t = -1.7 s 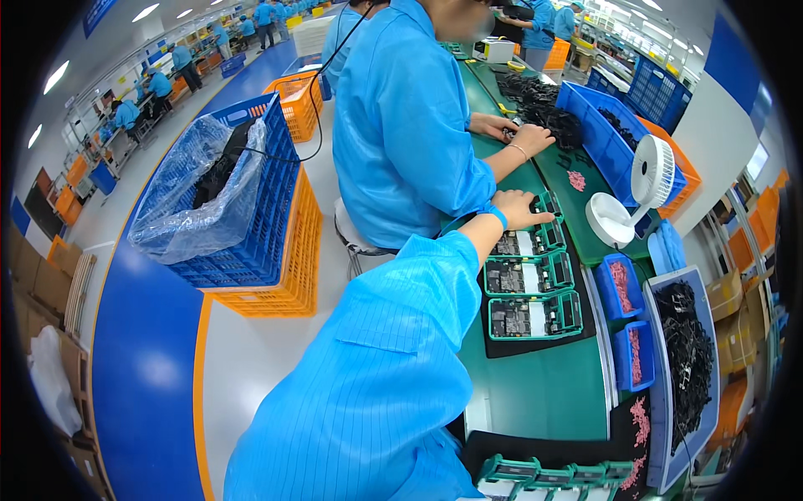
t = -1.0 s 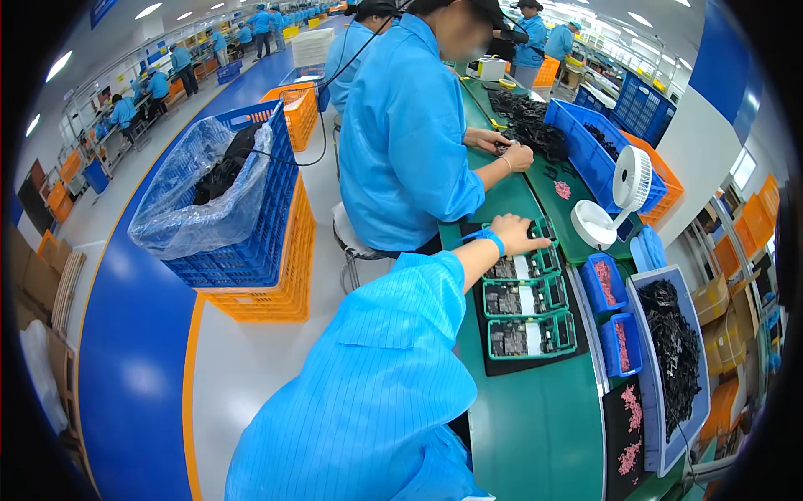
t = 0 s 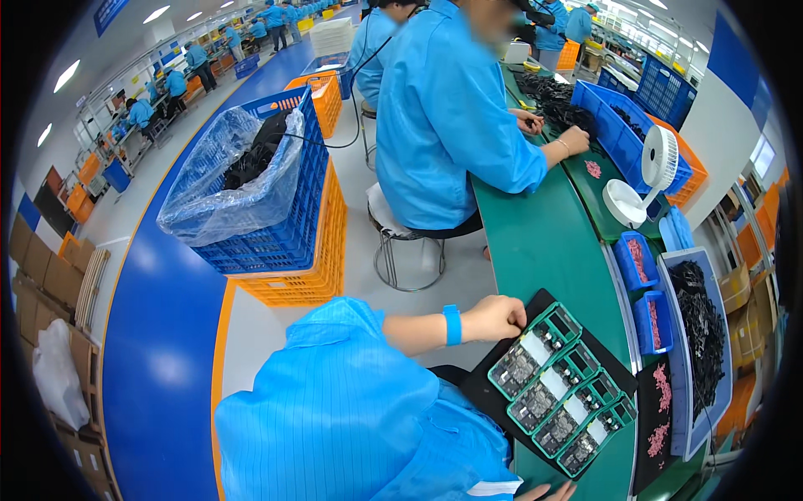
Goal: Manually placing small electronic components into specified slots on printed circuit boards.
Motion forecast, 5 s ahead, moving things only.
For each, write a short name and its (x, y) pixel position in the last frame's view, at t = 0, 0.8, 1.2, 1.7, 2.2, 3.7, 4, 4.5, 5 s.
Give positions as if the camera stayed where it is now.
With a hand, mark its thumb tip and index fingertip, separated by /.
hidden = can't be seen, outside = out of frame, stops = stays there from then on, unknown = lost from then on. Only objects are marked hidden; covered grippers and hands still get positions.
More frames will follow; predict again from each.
black tray with four green phone housings: (555, 388) (568, 442) stops
left hand: (519, 332)/(519, 325) (475, 459)/(490, 459) (464, 431)/(476, 437) (657, 415)/(659, 412) (641, 425)/(642, 423) (622, 438)/(623, 438) (622, 440)/(622, 438) (617, 437)/(618, 438) (616, 442)/(616, 446)
right hand: (552, 487)/(570, 483) (627, 462)/(627, 458) (638, 436)/(637, 440) (639, 438)/(636, 440) (637, 439)/(637, 441) (603, 468)/(605, 469) (606, 471)/(606, 472) (593, 467)/(593, 468) (588, 472)/(590, 470)

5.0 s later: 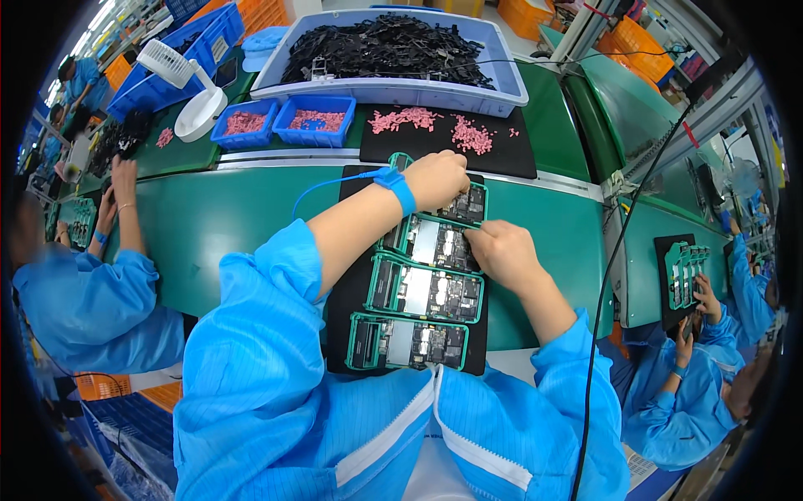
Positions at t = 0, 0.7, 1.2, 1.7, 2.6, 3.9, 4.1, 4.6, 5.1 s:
left hand: (454, 193)/(461, 191) (462, 150)/(460, 150) (455, 155)/(455, 154) (465, 206)/(464, 204) (450, 280)/(447, 277) (391, 138)/(384, 134) (398, 131)/(391, 131) (396, 136)/(393, 135) (428, 134)/(425, 131)
right hand: (476, 243)/(475, 239) (486, 162)/(488, 160) (494, 169)/(497, 169) (491, 290)/(493, 289) (486, 299)/(489, 297) (475, 264)/(471, 261) (461, 183)/(462, 180) (424, 129)/(427, 127) (493, 162)/(497, 163)

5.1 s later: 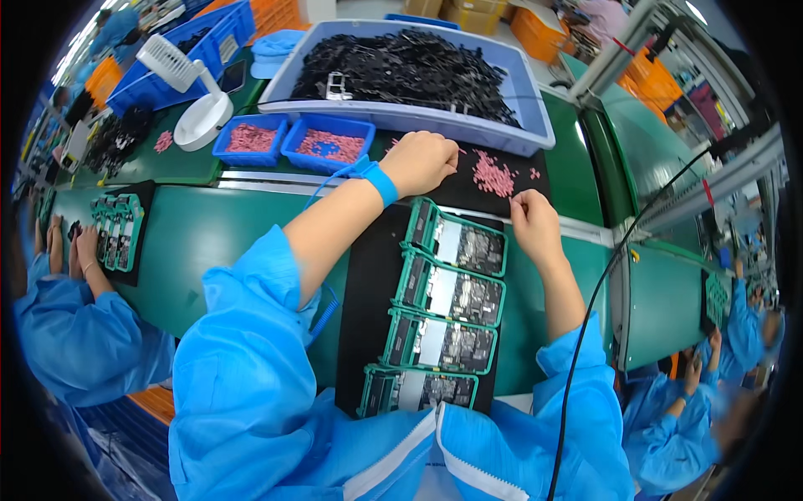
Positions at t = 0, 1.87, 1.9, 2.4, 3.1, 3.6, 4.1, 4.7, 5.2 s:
black tray with four green phone housings: (429, 313) (429, 313) (429, 313) (429, 313) (429, 313) (436, 322) (545, 310) (604, 302) (678, 311)
left hand: (451, 171)/(448, 167) (461, 257)/(472, 250) (457, 253)/(472, 248) (333, 223)/(337, 215) (321, 219)/(326, 213) (307, 217)/(312, 213) (304, 219)/(310, 215) (315, 226)/(318, 221) (426, 198)/(426, 192)
right hand: (513, 205)/(517, 206) (481, 305)/(483, 303) (482, 305)/(483, 303) (484, 303)/(487, 305) (518, 267)/(517, 252) (479, 241)/(485, 241) (611, 313)/(613, 317) (647, 333)/(657, 339) (495, 255)/(503, 236)

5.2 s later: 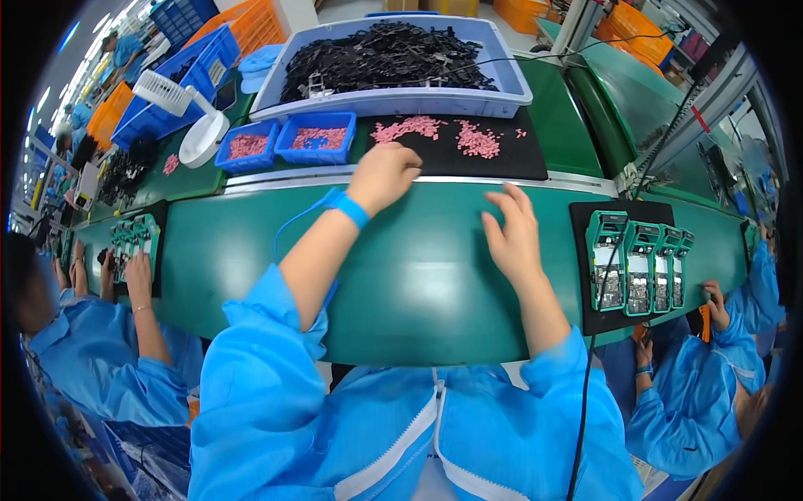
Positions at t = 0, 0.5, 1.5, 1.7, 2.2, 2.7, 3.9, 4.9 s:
black tray with four green phone housings: (136, 247) (136, 247) (136, 247) (136, 247) (136, 247) (136, 247) (285, 269) (396, 283)
left hand: (417, 172)/(417, 167) (485, 200)/(491, 151) (441, 160)/(437, 159) (439, 157)/(436, 157) (452, 190)/(447, 190) (265, 332)/(268, 327) (210, 293)/(214, 295) (368, 413)/(368, 412)
right hand: (492, 217)/(496, 197) (506, 167)/(502, 158) (483, 169)/(480, 161) (480, 169)/(477, 163) (468, 157)/(469, 154) (483, 153)/(486, 147) (403, 231)/(402, 231) (447, 180)/(449, 179)

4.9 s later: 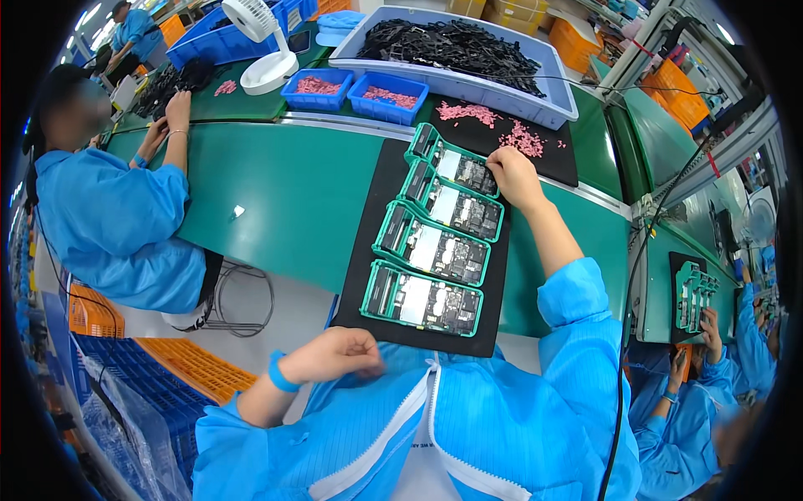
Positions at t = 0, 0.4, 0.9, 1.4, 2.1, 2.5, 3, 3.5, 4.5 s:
left hand: (375, 362)/(375, 362) (351, 211)/(345, 210) (372, 207)/(371, 205) (360, 170)/(360, 166) (452, 161)/(452, 158) (447, 170)/(448, 167) (442, 174)/(446, 174) (448, 172)/(449, 172) (467, 205)/(465, 204)
right hand: (491, 164)/(492, 164) (495, 170)/(492, 166) (497, 175)/(493, 168) (496, 177)/(486, 168) (494, 175)/(486, 169) (489, 173)/(486, 170) (488, 167)/(490, 168) (496, 173)/(489, 169) (516, 185)/(510, 179)

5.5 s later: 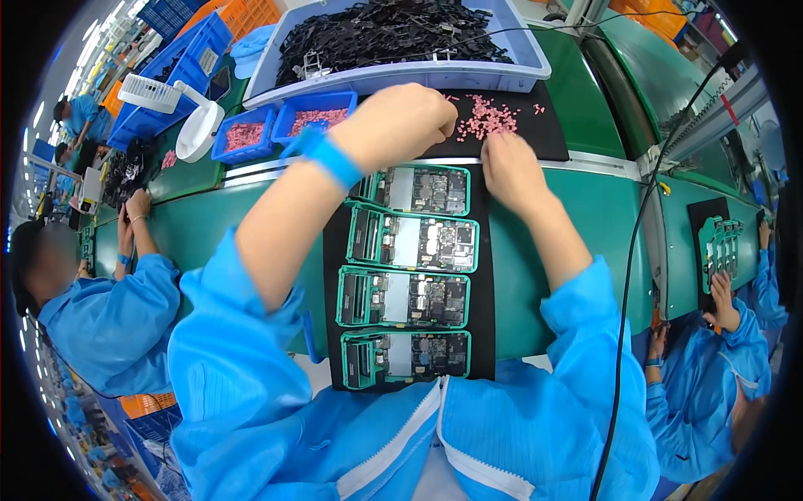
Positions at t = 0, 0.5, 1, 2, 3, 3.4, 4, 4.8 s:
left hand: (437, 138)/(438, 134) (454, 139)/(455, 134) (448, 139)/(448, 135) (438, 272)/(434, 270) (436, 283)/(430, 282) (433, 286)/(428, 283) (434, 288)/(431, 284) (397, 133)/(393, 129)
right hand: (490, 158)/(490, 155) (493, 206)/(497, 205) (491, 205)/(493, 204) (491, 209)/(494, 209) (473, 304)/(477, 301) (454, 331)/(457, 329) (462, 347)/(453, 334) (488, 236)/(463, 226)

